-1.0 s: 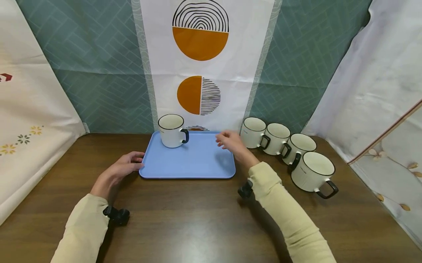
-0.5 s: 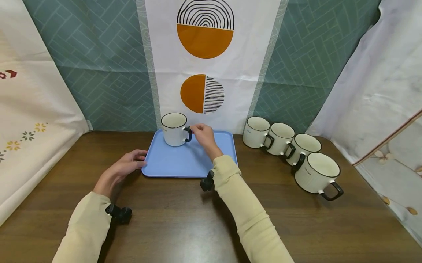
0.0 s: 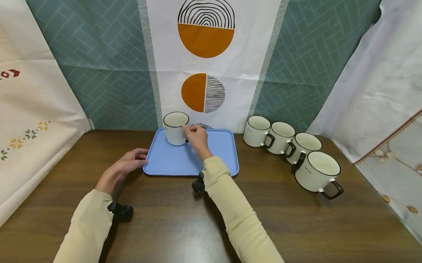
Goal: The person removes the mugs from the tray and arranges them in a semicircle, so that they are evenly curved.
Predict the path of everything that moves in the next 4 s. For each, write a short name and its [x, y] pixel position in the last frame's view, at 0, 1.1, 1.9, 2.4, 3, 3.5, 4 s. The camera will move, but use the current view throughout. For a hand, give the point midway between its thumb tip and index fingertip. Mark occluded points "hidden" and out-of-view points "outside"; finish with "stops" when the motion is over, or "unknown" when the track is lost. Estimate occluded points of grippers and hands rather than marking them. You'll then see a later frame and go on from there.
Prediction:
white mug with black rim and handle: [176, 129] [193, 141] [226, 146] [255, 165] [278, 186] [286, 191] [303, 194]
right hand: [184, 130] [209, 138] [246, 143] [278, 160] [304, 179] [311, 192] [326, 199]

